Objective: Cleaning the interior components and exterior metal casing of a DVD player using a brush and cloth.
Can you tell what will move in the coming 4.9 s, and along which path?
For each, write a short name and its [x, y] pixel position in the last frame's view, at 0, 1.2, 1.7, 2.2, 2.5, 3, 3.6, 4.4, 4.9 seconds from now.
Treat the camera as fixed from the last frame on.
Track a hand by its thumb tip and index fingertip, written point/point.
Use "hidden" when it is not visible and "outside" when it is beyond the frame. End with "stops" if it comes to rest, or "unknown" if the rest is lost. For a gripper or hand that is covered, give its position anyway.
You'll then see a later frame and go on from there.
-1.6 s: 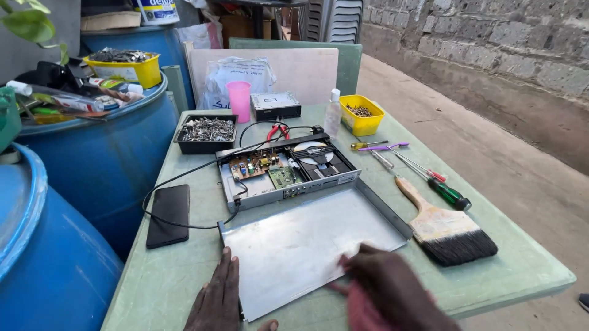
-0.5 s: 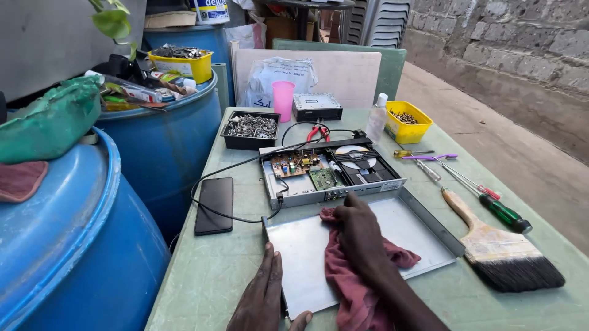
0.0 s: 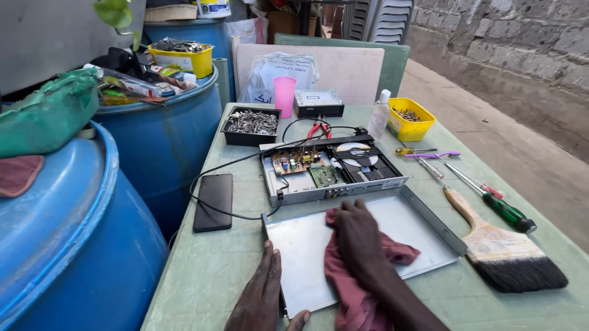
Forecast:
metal DVD player cover: [357, 246] [361, 250] [360, 249] [359, 250] [358, 251] [347, 254] [351, 251] [352, 247] [351, 244]
maroon cleaning cloth: [357, 276] [395, 307] [405, 309] [377, 302] [387, 296] [397, 278] [410, 272] [401, 268] [395, 268]
left hand: [314, 309]/[277, 250] [315, 322]/[278, 249] [306, 316]/[278, 250] [305, 315]/[279, 250] [304, 319]/[279, 251] [298, 308]/[277, 250] [308, 306]/[277, 252] [281, 288]/[275, 251] [297, 295]/[276, 251]
right hand: [332, 222]/[333, 225] [381, 275]/[371, 272] [378, 281]/[387, 276] [337, 248]/[360, 252] [347, 232]/[363, 234] [388, 221]/[379, 212] [410, 204]/[404, 208] [382, 207]/[380, 214] [376, 213]/[375, 216]

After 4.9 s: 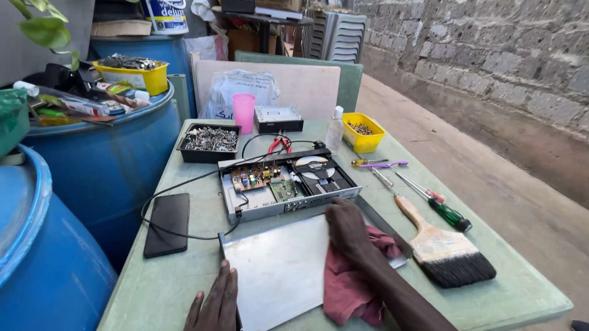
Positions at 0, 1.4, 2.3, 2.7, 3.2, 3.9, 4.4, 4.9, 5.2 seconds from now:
maroon cleaning cloth: [354, 278] [291, 286] [366, 262] [369, 262] [375, 281] [390, 289] [381, 321] [409, 330] [418, 327]
left hand: [259, 316]/[236, 272] [262, 322]/[232, 269] [243, 299]/[235, 272] [343, 259]/[334, 233] [345, 256]/[332, 231] [340, 258]/[333, 232] [339, 258]/[332, 232] [338, 259]/[332, 233] [354, 306]/[340, 272]
right hand: [335, 225]/[334, 229] [266, 246]/[261, 243] [348, 206]/[349, 210] [350, 207]/[351, 212] [370, 223]/[372, 230] [372, 234]/[376, 238] [355, 274]/[375, 276] [348, 298]/[352, 296] [416, 289]/[400, 280]

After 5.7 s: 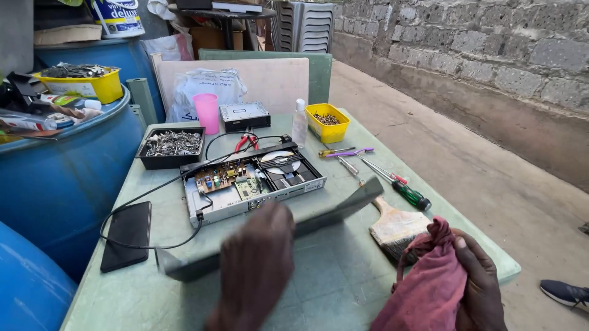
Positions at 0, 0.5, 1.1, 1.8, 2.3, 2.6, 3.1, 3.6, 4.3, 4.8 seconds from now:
metal DVD player cover: [274, 232] [282, 240] [271, 246] [271, 248] [270, 249] [274, 245] [274, 247] [267, 250] stops
maroon cleaning cloth: [428, 285] [419, 284] [375, 287] [351, 280] [337, 288] [281, 302] [306, 273] [293, 279] [317, 266] [353, 274]
left hand: [287, 223]/[285, 234] [261, 191]/[265, 202] [265, 319]/[218, 258] [236, 321]/[213, 270] [222, 328]/[195, 273] [212, 297]/[187, 271] [238, 320]/[196, 267] [271, 242]/[276, 230] [278, 229]/[288, 242] [234, 272]/[226, 245]
right hand: [458, 241]/[448, 230] [438, 239]/[431, 227] [348, 224]/[345, 220] [313, 230]/[304, 227] [317, 222]/[307, 217] [196, 284]/[187, 274] [303, 224]/[294, 216] [294, 242]/[287, 230] [320, 240]/[303, 238] [331, 219]/[325, 214]

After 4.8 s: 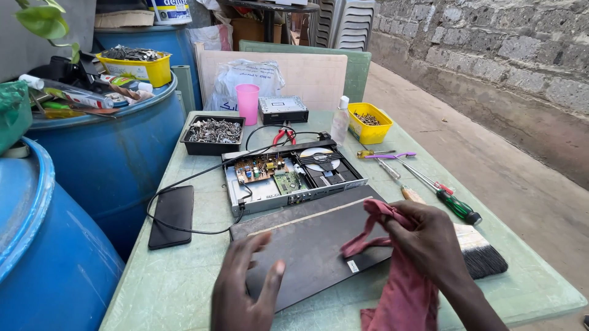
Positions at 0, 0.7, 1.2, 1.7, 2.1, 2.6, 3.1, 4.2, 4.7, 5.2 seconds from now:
metal DVD player cover: [318, 244] [318, 242] [317, 243] [318, 239] [320, 240] [319, 241] [316, 236] [320, 248] [318, 252] [299, 257]
maroon cleaning cloth: [403, 280] [355, 283] [372, 273] [367, 285] [359, 280] [353, 277] [328, 278] [384, 278] [400, 269] [393, 264]
left hand: [283, 263]/[274, 235] [285, 308]/[250, 262] [281, 311]/[249, 259] [269, 317]/[245, 257] [274, 318]/[244, 258] [275, 316]/[244, 258] [262, 296]/[233, 261] [240, 282]/[238, 266] [241, 277]/[239, 269] [362, 257]/[364, 247]
right hand: [382, 221]/[374, 215] [280, 294]/[262, 277] [313, 267]/[296, 247] [311, 297]/[293, 268] [308, 282]/[269, 255] [308, 233]/[291, 215] [255, 271]/[231, 246] [356, 219]/[355, 201] [377, 211]/[369, 191] [372, 228]/[361, 202]

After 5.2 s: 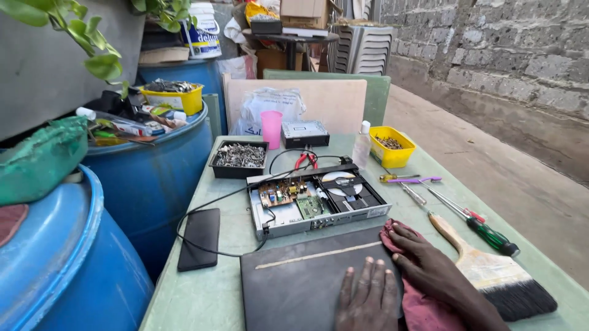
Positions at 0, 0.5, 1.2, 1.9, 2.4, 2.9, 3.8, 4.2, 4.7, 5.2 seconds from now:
metal DVD player cover: [322, 283] [325, 287] [336, 279] [340, 258] [336, 255] [288, 199] [342, 205] [350, 209] stops
maroon cleaning cloth: [421, 294] outside outside [474, 329] [445, 330] [394, 330] outside outside outside outside
left hand: [388, 285]/[389, 275] [409, 325]/[388, 273] [409, 306]/[397, 271] [389, 211]/[377, 219] [271, 290]/[213, 257] [323, 247]/[311, 233] [339, 235]/[341, 238] [343, 237]/[345, 242] stops
right hand: [397, 255]/[385, 227] [451, 312]/[428, 283] [475, 283]/[457, 272] [467, 264]/[465, 256] [440, 262]/[447, 278] [386, 266]/[393, 284] [387, 309]/[365, 301] [396, 330]/[357, 303] outside/[346, 321] [376, 319]/[357, 309]

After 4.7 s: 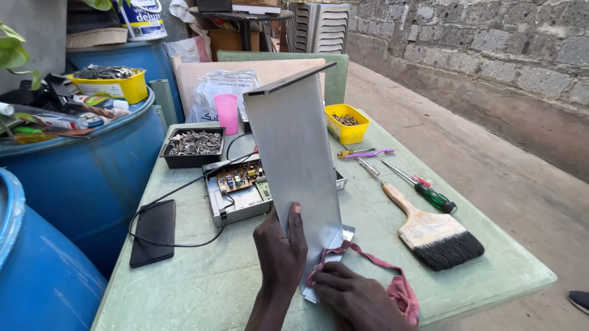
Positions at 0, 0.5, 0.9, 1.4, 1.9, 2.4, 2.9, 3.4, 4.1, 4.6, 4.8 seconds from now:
metal DVD player cover: [299, 179] [299, 179] [299, 181] [299, 178] [300, 177] [302, 177] [328, 179] [317, 180] [292, 183] [294, 209] [297, 218]
maroon cleaning cloth: [396, 296] [369, 307] [380, 292] [397, 272] [384, 286] [389, 295] [391, 296] [387, 307] [369, 300] [391, 253] [376, 256]
left hand: [296, 208]/[300, 211] [296, 209]/[300, 210] [298, 209]/[302, 209] [298, 209]/[301, 207] [301, 210]/[303, 208] [301, 210]/[303, 210] [316, 212]/[317, 204] [309, 208]/[311, 208] [287, 197]/[282, 220] [280, 190]/[271, 203] [283, 196]/[288, 203]
right hand: [323, 308]/[308, 285] [333, 279]/[316, 273] [351, 236]/[342, 230] [402, 215]/[395, 215] [353, 222]/[356, 231] [360, 245]/[341, 233] [365, 237]/[358, 234] [350, 273]/[342, 272] [358, 285]/[330, 272] [387, 208]/[370, 186] [360, 203]/[345, 178]

